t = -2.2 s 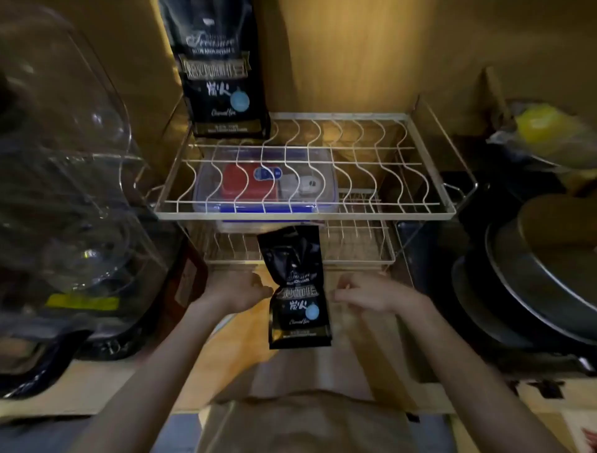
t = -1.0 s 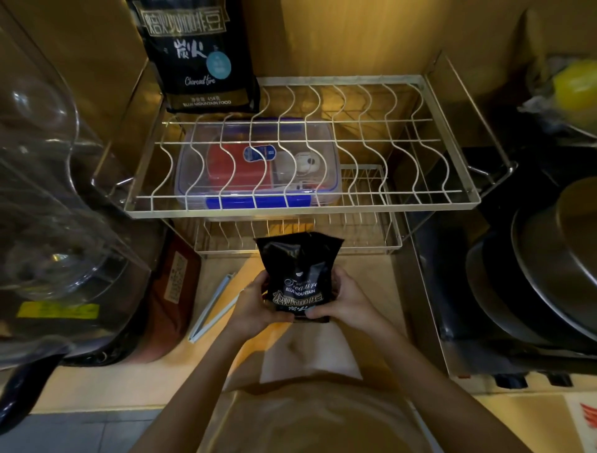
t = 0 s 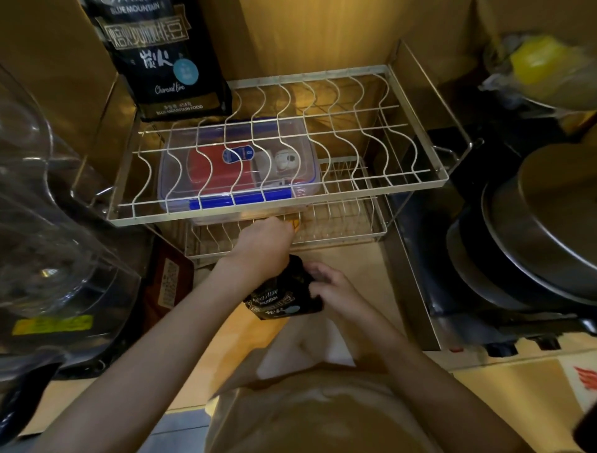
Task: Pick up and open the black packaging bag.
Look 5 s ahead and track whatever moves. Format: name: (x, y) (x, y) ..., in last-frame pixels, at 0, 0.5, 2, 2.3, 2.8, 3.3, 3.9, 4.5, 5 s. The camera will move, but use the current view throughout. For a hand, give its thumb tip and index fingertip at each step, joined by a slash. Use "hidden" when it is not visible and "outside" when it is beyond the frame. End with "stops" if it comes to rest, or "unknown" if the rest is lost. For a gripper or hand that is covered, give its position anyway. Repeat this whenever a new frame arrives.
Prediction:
black coffee bean bag: (285, 290) (282, 297) (283, 288) (286, 274) (290, 276) (309, 286) (322, 292) stops
left hand: (286, 245)/(283, 242) (285, 258)/(284, 251) (312, 257)/(319, 251) (288, 271)/(280, 221) (269, 298)/(269, 292) (287, 303)/(291, 302) (280, 286)/(281, 270) (275, 293)/(281, 290) (312, 311)/(298, 284)
right hand: (308, 294)/(299, 270) (310, 281)/(305, 279) (290, 299)/(288, 262) (294, 284)/(295, 255) (300, 280)/(294, 248) (267, 264)/(301, 257) (301, 256)/(300, 252) (298, 269)/(300, 269) (295, 292)/(290, 274)

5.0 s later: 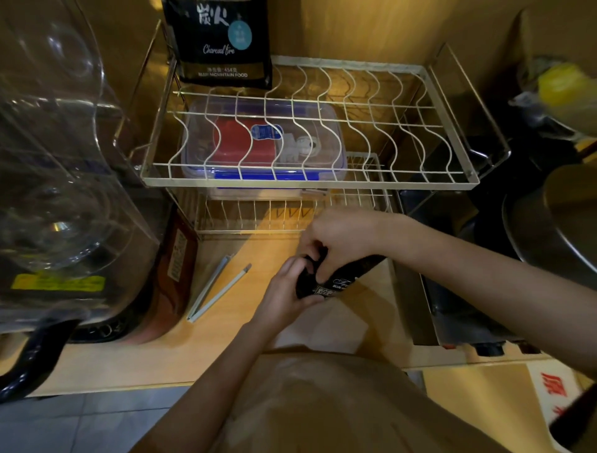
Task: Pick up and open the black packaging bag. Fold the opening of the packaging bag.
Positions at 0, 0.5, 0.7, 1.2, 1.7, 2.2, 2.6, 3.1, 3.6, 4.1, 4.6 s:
black coffee bean bag: (336, 277) (333, 276) (328, 280) (321, 279) (317, 278) (321, 261) (314, 262) (319, 264) (291, 266) (288, 274) (296, 262)
left hand: (323, 297)/(312, 270) (310, 295)/(294, 285) (304, 302)/(287, 292) (318, 302)/(306, 257) (317, 288)/(304, 259) (320, 280)/(312, 251) (312, 260)/(308, 250) (317, 250)/(316, 242) (279, 255)/(289, 246) (265, 262)/(276, 251) (280, 246)/(281, 229)
right hand: (317, 275)/(312, 258) (326, 247)/(321, 250) (317, 254)/(308, 255) (295, 254)/(289, 245) (295, 247)/(293, 246) (338, 289)/(339, 238) (326, 272)/(330, 244) (334, 270)/(332, 259) (320, 309)/(327, 260) (320, 304)/(327, 258) (318, 299)/(333, 253)

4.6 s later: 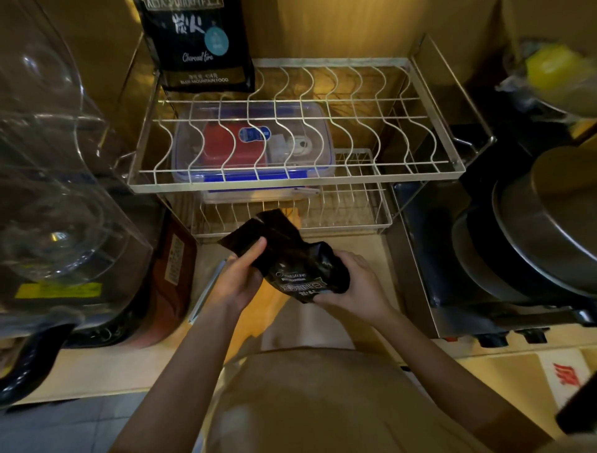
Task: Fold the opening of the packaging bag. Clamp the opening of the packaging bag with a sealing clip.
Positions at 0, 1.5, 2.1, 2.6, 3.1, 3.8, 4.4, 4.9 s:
black coffee bean bag: (289, 260) (304, 256) (302, 265) (302, 271) (302, 274) stops
light blue sealing clip: (205, 293) (205, 293) (205, 293) (205, 293) (205, 293) (222, 278) (230, 287) (251, 260)
left hand: (269, 245)/(273, 228) (277, 245)/(286, 242) (275, 247)/(277, 232) (281, 256)/(284, 244) (280, 255)/(285, 249) (228, 305)/(221, 286) (223, 315)/(220, 298) (236, 288)/(238, 284)
right hand: (313, 296)/(327, 250) (325, 251)/(322, 234) (327, 249)/(320, 236) (323, 253)/(322, 236) (321, 256)/(317, 244) (322, 251)/(319, 248) stops

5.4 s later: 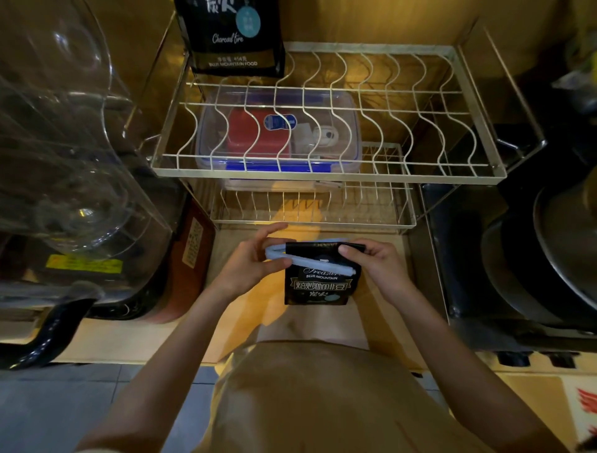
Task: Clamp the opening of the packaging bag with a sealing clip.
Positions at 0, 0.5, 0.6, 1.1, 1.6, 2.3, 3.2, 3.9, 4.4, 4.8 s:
light blue sealing clip: (310, 259) (320, 257) (320, 259) (320, 258) (321, 257) (338, 254) (341, 252) (340, 252) (337, 261) (327, 256)
left hand: (289, 264)/(289, 225) (304, 259)/(307, 235) (306, 259)/(309, 236) (304, 259)/(308, 243) (305, 261)/(308, 246) (345, 263)/(355, 245) (345, 261)/(351, 252) (347, 258)/(354, 248) (339, 280)/(350, 234) (313, 320)/(302, 274)
right hand: (341, 250)/(337, 246) (338, 250)/(338, 243) (338, 251)/(338, 244) (336, 248)/(336, 242) (344, 248)/(341, 234) (351, 265)/(350, 249) (360, 260)/(360, 249) (362, 259)/(367, 261) (338, 309)/(335, 272) (334, 307)/(337, 278)

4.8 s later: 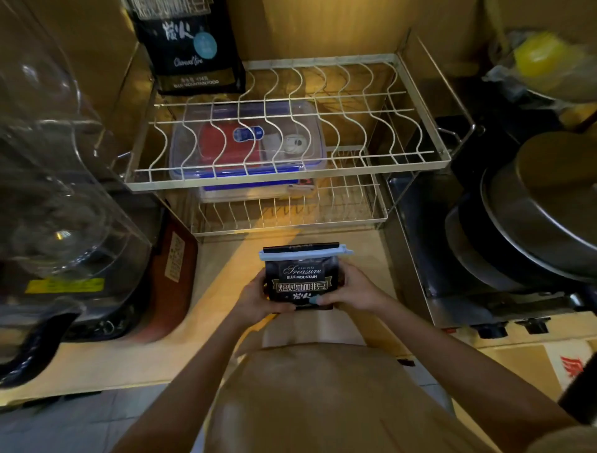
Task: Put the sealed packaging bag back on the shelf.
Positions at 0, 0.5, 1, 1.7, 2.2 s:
black coffee bean bag: (301, 278) (304, 237) outside outside (281, 3)
light blue sealing clip: (304, 253) (311, 185) outside outside outside
left hand: (299, 317)/(285, 276) (289, 280)/(281, 231) (275, 74)/(261, 14) (275, 22)/outside (276, 45)/outside
right hand: (319, 303)/(318, 274) (329, 270)/(324, 225) (335, 47)/outside (308, 23)/outside (302, 34)/(323, 2)

